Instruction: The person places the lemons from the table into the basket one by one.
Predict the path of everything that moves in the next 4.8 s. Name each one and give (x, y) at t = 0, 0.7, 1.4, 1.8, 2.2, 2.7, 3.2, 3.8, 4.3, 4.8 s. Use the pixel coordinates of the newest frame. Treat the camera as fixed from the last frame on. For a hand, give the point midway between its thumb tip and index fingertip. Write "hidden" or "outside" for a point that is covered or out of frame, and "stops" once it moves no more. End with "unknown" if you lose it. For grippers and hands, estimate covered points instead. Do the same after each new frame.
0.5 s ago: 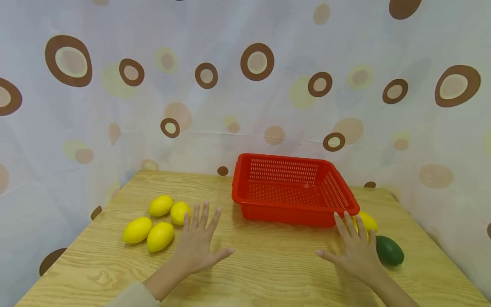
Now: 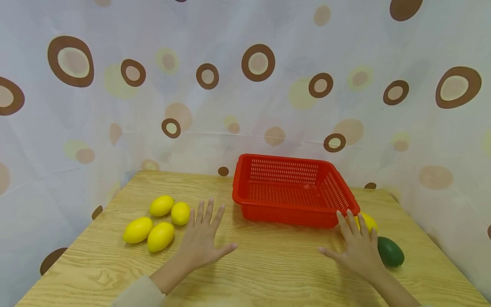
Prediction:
left hand: (237, 221) (238, 214) (244, 206) (246, 202) (251, 200) unknown
right hand: (330, 226) (333, 220) (335, 214) (337, 210) (338, 206) (339, 203) (339, 198) (338, 196) (335, 197) (334, 193)

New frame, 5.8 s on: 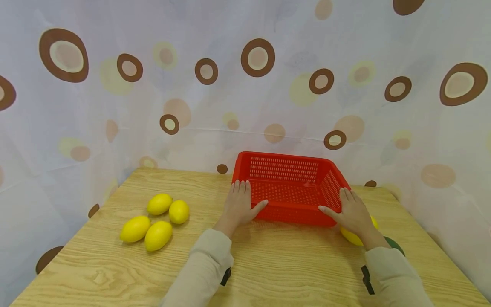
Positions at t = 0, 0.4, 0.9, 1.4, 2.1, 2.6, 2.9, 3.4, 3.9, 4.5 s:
red plastic basket: (289, 188) (288, 188) (287, 188) (285, 187) (285, 187) (284, 187) (284, 187) (282, 188) (279, 188) (276, 187)

